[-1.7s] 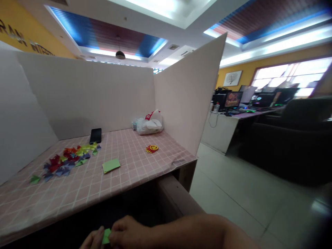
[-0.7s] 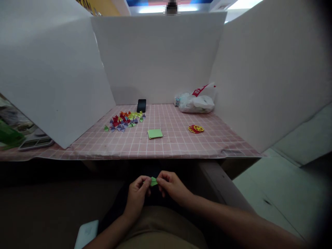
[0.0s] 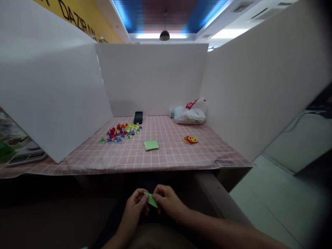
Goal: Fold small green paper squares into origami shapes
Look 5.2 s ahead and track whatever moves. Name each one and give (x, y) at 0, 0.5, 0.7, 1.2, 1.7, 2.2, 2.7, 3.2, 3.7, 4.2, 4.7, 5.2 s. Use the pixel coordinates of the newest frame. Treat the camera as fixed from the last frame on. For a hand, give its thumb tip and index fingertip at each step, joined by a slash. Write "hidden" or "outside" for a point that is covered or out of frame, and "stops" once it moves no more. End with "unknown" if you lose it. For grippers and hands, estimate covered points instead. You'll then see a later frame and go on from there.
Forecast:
small folded green origami paper: (151, 200) (149, 209) (149, 210) (150, 204) (150, 208) (149, 209) (149, 210) (148, 209) (148, 211) (148, 212) (148, 212) (150, 201)
left hand: (150, 194)/(149, 196) (152, 198)/(150, 204) (152, 197)/(150, 204) (151, 195)/(150, 202) (149, 198)/(149, 204) (148, 197)/(150, 204) (149, 198)/(150, 204) (149, 197)/(149, 204) (149, 198)/(149, 204) (149, 199)/(150, 205) (151, 200)/(150, 206) (154, 204)/(151, 198)
right hand: (152, 196)/(155, 199) (151, 201)/(153, 202) (151, 203)/(152, 202) (152, 200)/(154, 200) (150, 199)/(152, 202) (151, 200)/(153, 204) (151, 201)/(153, 205) (150, 200)/(152, 205) (148, 200)/(152, 205) (150, 201)/(153, 207) (150, 200)/(153, 207) (152, 195)/(155, 202)

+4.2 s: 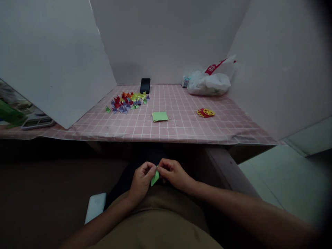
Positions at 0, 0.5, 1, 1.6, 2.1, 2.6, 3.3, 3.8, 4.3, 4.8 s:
small folded green origami paper: (155, 177) (155, 177) (158, 169) (157, 168) (157, 166) (160, 172) (158, 167) (157, 170) (159, 174) (159, 175)

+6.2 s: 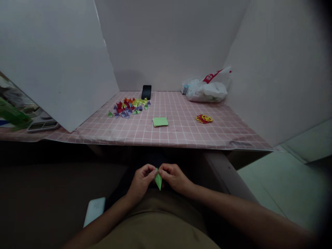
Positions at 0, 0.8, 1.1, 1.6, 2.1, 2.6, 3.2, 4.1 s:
small folded green origami paper: (158, 179) (158, 179) (158, 179) (156, 178) (156, 179) (156, 170) (158, 167) (159, 174)
right hand: (157, 172)/(160, 179) (157, 170)/(161, 175) (157, 170)/(160, 175) (156, 173)/(158, 177) (155, 174)/(158, 181) (157, 168)/(160, 176) (157, 170)/(159, 171) (160, 173)/(160, 177)

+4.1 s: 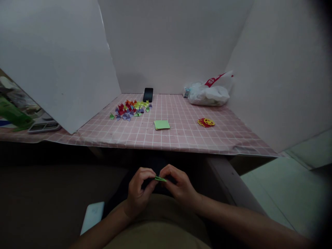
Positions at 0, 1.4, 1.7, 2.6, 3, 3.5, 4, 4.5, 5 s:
small folded green origami paper: (160, 179) (162, 186) (161, 181) (157, 173) (158, 176) (158, 179) (160, 178) (160, 176) (160, 174)
left hand: (155, 180)/(155, 178) (163, 182)/(161, 186) (163, 182)/(159, 187) (158, 176)/(157, 180) (157, 175)/(157, 181) (158, 174)/(156, 177) (160, 177)/(159, 183) (160, 177)/(160, 179) (160, 175)/(159, 176)
right hand: (162, 179)/(162, 183) (159, 178)/(163, 182) (160, 174)/(165, 182) (159, 176)/(161, 179) (160, 174)/(162, 178) (157, 178)/(161, 180) (160, 173)/(161, 175) (160, 172)/(163, 177) (160, 170)/(162, 176)

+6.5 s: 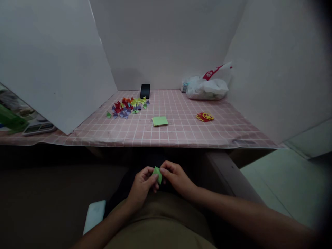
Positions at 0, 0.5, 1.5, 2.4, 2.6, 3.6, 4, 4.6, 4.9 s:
left hand: (159, 174)/(159, 176) (161, 177)/(157, 180) (157, 172)/(158, 177) (157, 173)/(159, 174) (156, 174)/(159, 174) (156, 174)/(159, 174) (156, 174)/(159, 174) (155, 173)/(156, 172) (152, 171)/(154, 170)
right hand: (159, 169)/(161, 174) (161, 173)/(161, 176) (161, 172)/(162, 176) (160, 173)/(159, 176) (160, 174)/(159, 177) (159, 174)/(159, 179) (160, 175)/(160, 179) (160, 176)/(160, 181) (159, 178)/(157, 183)

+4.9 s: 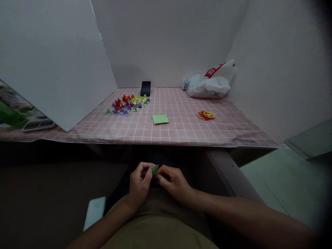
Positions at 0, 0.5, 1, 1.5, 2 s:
left hand: (152, 168)/(154, 168) (155, 172)/(158, 170) (154, 168)/(157, 168) (156, 170)/(160, 169) (157, 173)/(157, 167)
right hand: (159, 176)/(157, 181) (159, 172)/(158, 176) (159, 172)/(159, 177) (159, 170)/(162, 169) (163, 171)/(163, 174)

